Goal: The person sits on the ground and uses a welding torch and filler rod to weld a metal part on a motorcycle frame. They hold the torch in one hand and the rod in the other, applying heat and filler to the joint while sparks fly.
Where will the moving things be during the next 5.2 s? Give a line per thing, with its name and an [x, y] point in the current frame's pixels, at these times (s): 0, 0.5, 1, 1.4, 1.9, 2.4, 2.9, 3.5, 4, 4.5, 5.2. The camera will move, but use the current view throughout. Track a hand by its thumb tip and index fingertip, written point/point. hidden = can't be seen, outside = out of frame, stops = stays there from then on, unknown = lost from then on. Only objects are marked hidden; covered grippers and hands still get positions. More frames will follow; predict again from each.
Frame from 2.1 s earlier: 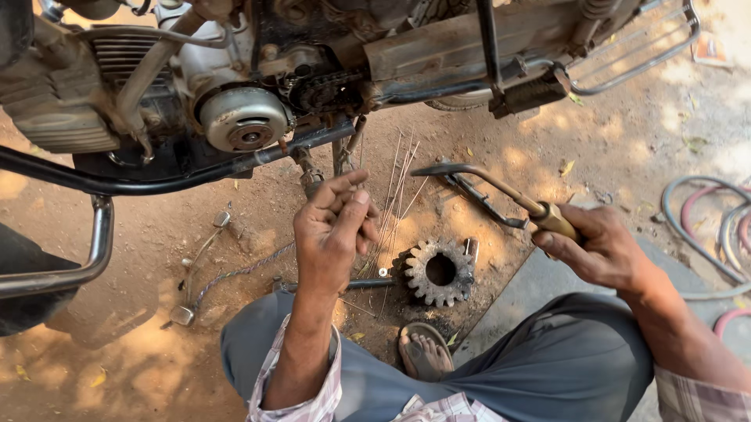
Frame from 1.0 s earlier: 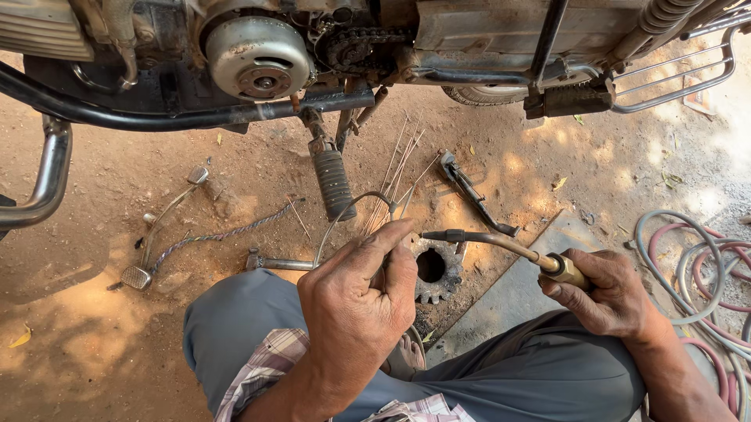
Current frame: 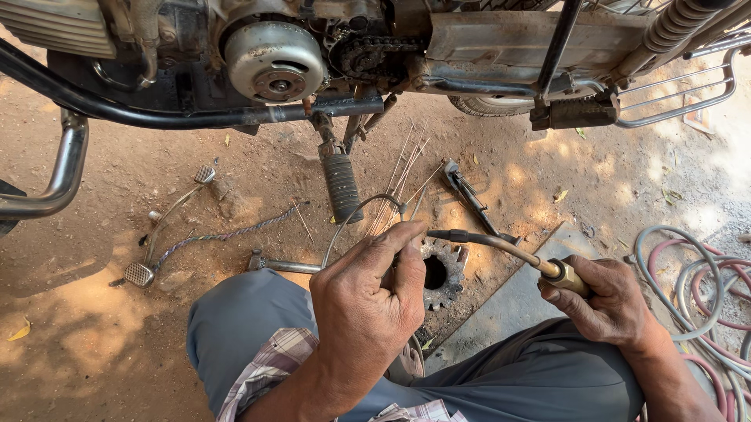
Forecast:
brass gas welding torch: [543, 266] [541, 265] [548, 268] [549, 269] [539, 261] [530, 263] [510, 271] [484, 277] [467, 259] [461, 271] [439, 259]
tip-cleaning wires on a loop: [385, 211] [385, 212] [404, 222] [395, 287] [376, 202] [367, 214] [367, 241] [337, 256] [300, 263] [297, 265] [271, 259]
left hand: [418, 241]/[417, 221] [413, 242]/[413, 222] [407, 246]/[403, 220] [406, 238]/[415, 232] [412, 241]/[414, 244] [401, 246]/[401, 248] [380, 274]/[375, 273] [342, 287]/[347, 288] [316, 288]/[320, 294] [313, 296]/[315, 300] [293, 291]/[291, 287]
right hand: [548, 296]/[547, 284] [545, 294]/[545, 284] [548, 292]/[551, 284] [550, 293]/[552, 283] [542, 293]/[544, 289] [534, 292]/[539, 287] [526, 294]/[524, 278] [504, 302]/[507, 295] [483, 286]/[499, 274] [480, 296]/[491, 287] [465, 294]/[474, 282]

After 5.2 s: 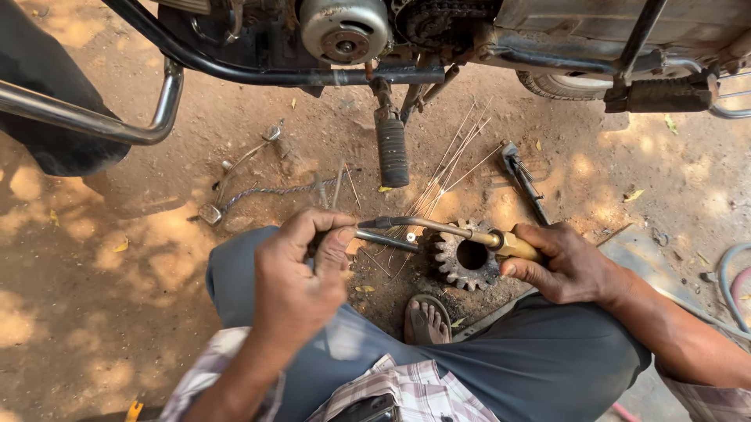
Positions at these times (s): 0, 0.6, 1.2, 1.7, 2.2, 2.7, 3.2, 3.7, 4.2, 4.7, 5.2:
brass gas welding torch: [487, 239] [494, 233] [495, 236] [488, 240] [490, 237] [486, 238] [488, 240] [488, 239] [503, 224] [472, 232] [436, 197]
tip-cleaning wires on a loop: [333, 197] [337, 203] [338, 201] [330, 196] [337, 191] [335, 190] [338, 191] [338, 194] [245, 207] hidden hidden
left hand: [348, 231]/[346, 227] [341, 229]/[322, 184] [354, 224]/[313, 169] [349, 216]/[304, 166] [355, 214]/[314, 165] [353, 212]/[316, 171] [354, 215]/[325, 175] [355, 220]/[327, 178] [270, 208]/[240, 174] [208, 218]/[205, 217] [214, 316]/[216, 320]
right hand: [507, 277]/[518, 269] [508, 265]/[507, 256] [506, 268]/[515, 260] [502, 272]/[516, 266] [504, 271]/[520, 266] [503, 269]/[525, 261] [504, 273]/[521, 273] [505, 269]/[518, 263] [516, 265]/[521, 256] [477, 259]/[488, 262] [441, 209]/[454, 208]

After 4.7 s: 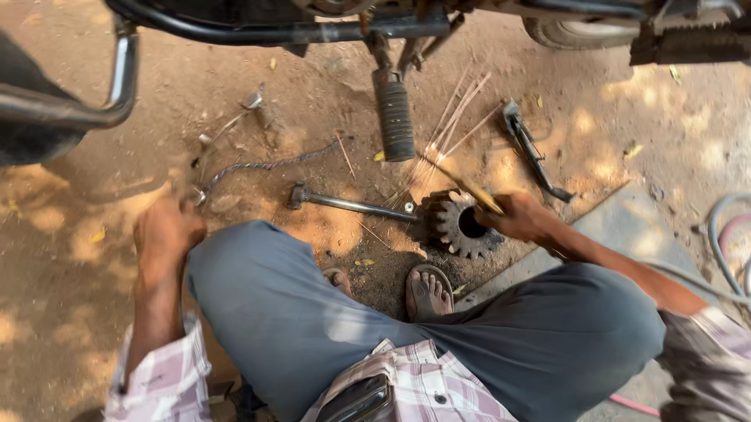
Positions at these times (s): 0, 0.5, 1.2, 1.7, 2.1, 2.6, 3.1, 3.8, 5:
brass gas welding torch: [472, 191] [431, 158] [532, 179] [623, 210] [591, 105] [498, 83] [471, 140] [420, 141] [509, 118]
long copper filler rod: hidden hidden hidden hidden hidden hidden hidden [297, 207] [177, 231]
left hand: [189, 204]/[185, 203] [213, 302]/[217, 304] [363, 255]/[369, 243] [426, 182]/[423, 176] [427, 186]/[422, 178] [427, 181]/[420, 171] [452, 192]/[448, 186] [289, 214]/[283, 203] [298, 115]/[281, 114]
right hand: [478, 219]/[489, 222] [437, 170]/[451, 167] [527, 201]/[542, 195] [606, 251]/[625, 252] [596, 147]/[633, 163] [507, 113]/[522, 103] [485, 162]/[488, 153] [437, 156]/[441, 149] [528, 149]/[538, 139]

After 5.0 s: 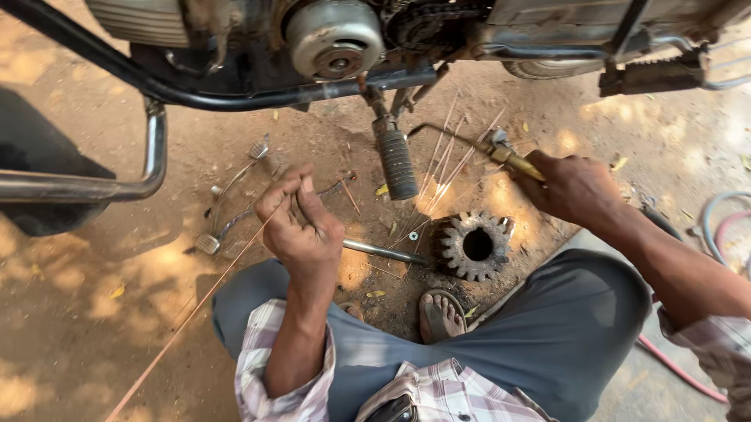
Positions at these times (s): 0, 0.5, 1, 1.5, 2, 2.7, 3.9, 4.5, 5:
brass gas welding torch: [499, 154] [497, 106] [495, 110] [524, 171] [494, 106] [499, 125] [487, 107] [485, 89] [499, 82]
long copper filler rod: [205, 301] [245, 232] [259, 241] [268, 257] [277, 275] [359, 61] [333, 198] [208, 83] [143, 162]
left hand: [309, 180]/[294, 182] [347, 128]/[335, 122] [350, 129]/[338, 127] [542, 76]/[525, 64] [450, 145]/[477, 160] [490, 102]/[495, 116] [464, 226]/[469, 210] [357, 105]/[346, 70] [330, 80]/[318, 63]
right hand: [519, 181]/[528, 170] [506, 141]/[523, 136] [503, 140]/[521, 131] [517, 158]/[520, 137] [509, 137]/[522, 134] [502, 141]/[518, 132] [504, 134]/[520, 130] [507, 109]/[516, 99] [522, 97]/[523, 82]

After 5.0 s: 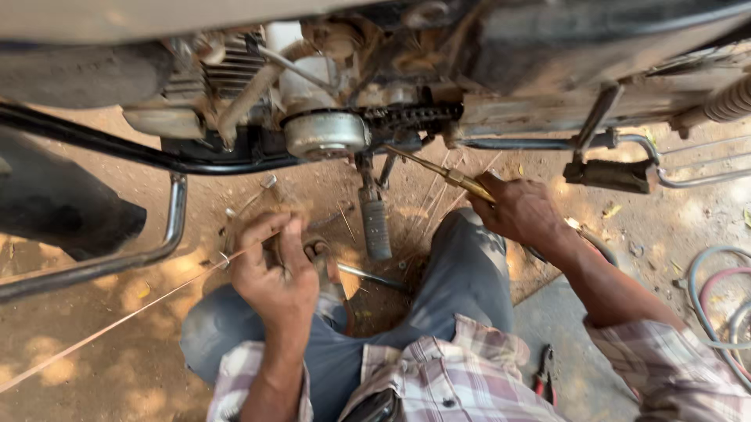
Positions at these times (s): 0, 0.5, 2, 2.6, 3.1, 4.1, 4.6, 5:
brass gas welding torch: [454, 178] [484, 203] [398, 202] [403, 204] [398, 211] [464, 176] [476, 199] [462, 176]
long copper filler rod: [158, 300] [200, 291] [177, 314] [163, 328] [165, 322] [275, 266] [288, 244] [298, 245]
left hand: [294, 218]/[284, 211] [251, 234]/[238, 231] [242, 236]/[230, 234] [241, 230]/[227, 227] [243, 224]/[229, 224] [333, 190]/[326, 185] [337, 184]/[329, 177] [344, 183]/[336, 181]
right hand: [470, 195]/[474, 179] [498, 229]/[503, 205] [400, 208]/[410, 200] [413, 213]/[422, 209] [400, 214]/[405, 207] [474, 196]/[489, 189] [485, 215]/[492, 191] [473, 192]/[480, 177]

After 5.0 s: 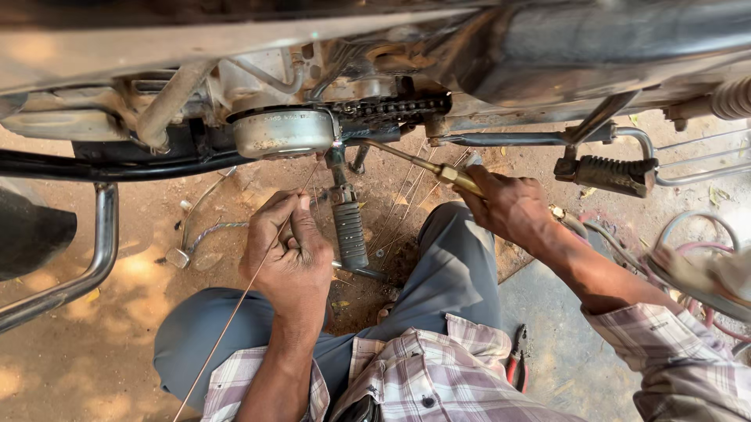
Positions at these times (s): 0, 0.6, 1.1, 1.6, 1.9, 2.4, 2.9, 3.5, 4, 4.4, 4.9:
long copper filler rod: [250, 285] [247, 303] [240, 315] [246, 318] [254, 303] [260, 300] [265, 298] [269, 308] stops
left hand: [306, 201]/[295, 201] [305, 205]/[295, 203] [307, 206]/[298, 205] [307, 210]/[299, 209] [308, 209]/[300, 208] [310, 208]/[303, 208] stops
right hand: [459, 193]/[467, 175] [466, 192]/[486, 184] [456, 192]/[467, 177] [457, 192]/[468, 169] [459, 192]/[471, 172] [458, 195]/[472, 174] [466, 196]/[490, 180] [459, 197]/[471, 173] [457, 197]/[468, 177] [460, 199]/[470, 182] [459, 198]/[473, 184]

